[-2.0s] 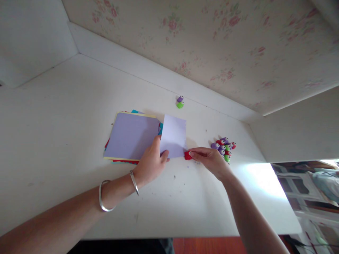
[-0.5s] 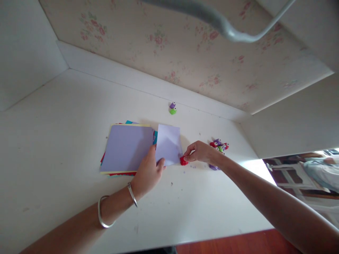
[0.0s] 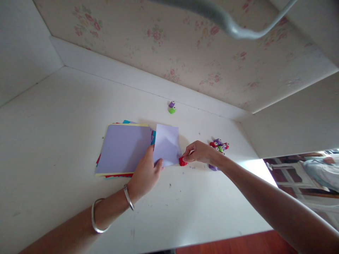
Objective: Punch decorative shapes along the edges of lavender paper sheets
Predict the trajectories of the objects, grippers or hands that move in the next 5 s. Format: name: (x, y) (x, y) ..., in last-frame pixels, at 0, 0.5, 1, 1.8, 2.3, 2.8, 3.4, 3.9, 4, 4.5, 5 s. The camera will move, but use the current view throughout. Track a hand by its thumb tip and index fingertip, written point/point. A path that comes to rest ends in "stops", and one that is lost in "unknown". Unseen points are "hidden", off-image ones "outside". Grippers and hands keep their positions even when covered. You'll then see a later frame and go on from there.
red craft punch: (183, 161) (184, 162) (192, 165) (193, 176) (192, 170) stops
right hand: (185, 161)/(185, 160) (186, 162)/(183, 161) (195, 170)/(191, 164) (194, 175)/(185, 169) (187, 162)/(184, 157) (189, 162)/(183, 162) (191, 162)/(186, 160) (199, 158)/(195, 160) (201, 157)/(198, 159) (206, 160)/(202, 156) (191, 165)/(191, 162)

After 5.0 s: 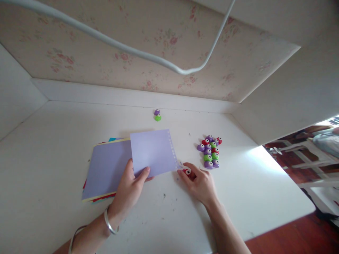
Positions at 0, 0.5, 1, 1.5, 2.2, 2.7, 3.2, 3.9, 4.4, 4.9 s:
lavender paper sheet with punched edge: (153, 152) (153, 152) (155, 153) (155, 155) (153, 154) (150, 154) (175, 163) (161, 168) stops
red craft punch: (186, 172) (197, 156) (198, 155) hidden hidden hidden hidden hidden hidden hidden
green craft punch: (157, 118) (157, 118) (157, 118) (158, 118) (161, 123) (178, 142) (183, 151) (186, 153) (179, 153) (179, 153)
left hand: (151, 166)/(144, 158) (150, 166)/(144, 158) (149, 166)/(144, 158) (144, 162)/(144, 158) (146, 166)/(144, 158) (152, 173)/(135, 153) (172, 193)/(176, 184) (165, 194)/(166, 179) (166, 190)/(173, 180) (173, 187)/(170, 170)
right hand: (181, 170)/(183, 166) (195, 158)/(195, 153) (192, 150)/(190, 146) (157, 119)/(158, 113) (159, 124)/(158, 120) (177, 145)/(179, 137) (182, 154)/(184, 148) (186, 156)/(187, 150) (183, 156)/(178, 150) (183, 155)/(178, 150)

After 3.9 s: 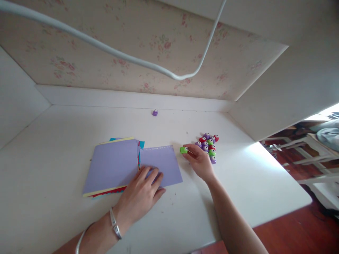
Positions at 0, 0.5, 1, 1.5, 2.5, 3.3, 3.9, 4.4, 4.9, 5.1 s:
green craft punch: (184, 150) (177, 151) (176, 151) (176, 151) (173, 152) stops
left hand: (164, 189)/(164, 175) (165, 185)/(171, 176) (171, 183)/(168, 166) (172, 183)/(169, 167) (174, 186)/(171, 169) (173, 187)/(173, 173) unknown
right hand: (183, 153)/(184, 147) (181, 153)/(176, 147) (181, 153)/(176, 147) (180, 153)/(177, 148) (178, 154)/(174, 149) (179, 153)/(178, 148) (178, 156)/(176, 151) (177, 155)/(176, 150) (175, 148)/(175, 148) (176, 148)/(175, 149)

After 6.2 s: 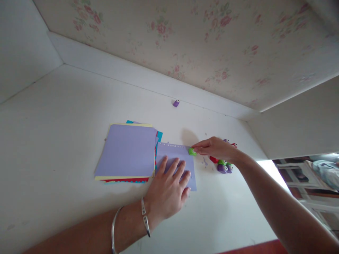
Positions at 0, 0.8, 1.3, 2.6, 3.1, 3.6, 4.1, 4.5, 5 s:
green craft punch: (192, 152) (191, 151) (192, 151) (195, 152) (207, 152) (210, 152) stops
purple craft punch: (176, 103) (176, 103) (176, 103) (176, 103) (176, 103) (176, 103) (176, 103) (178, 107) (202, 152)
right hand: (195, 150)/(192, 149) (193, 151)/(193, 150) (193, 151)/(193, 150) (196, 152)/(193, 151) (208, 151)/(203, 151) (208, 136)/(203, 137) (176, 103)/(178, 99) (177, 108)/(177, 103) (204, 155)/(202, 149)

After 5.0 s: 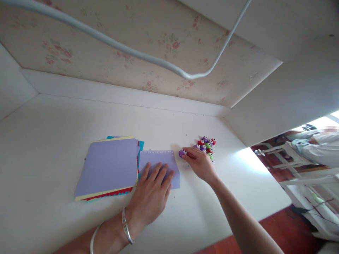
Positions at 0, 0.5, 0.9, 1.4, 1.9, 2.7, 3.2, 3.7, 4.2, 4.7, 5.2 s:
purple craft punch: (182, 153) (179, 157) (178, 156) (177, 157) (174, 157) stops
right hand: (183, 155)/(181, 150) (181, 159)/(178, 154) (180, 159)/(177, 154) (178, 159)/(175, 155) (175, 160)/(172, 155) (176, 155)/(173, 153) (175, 154)/(172, 155) stops

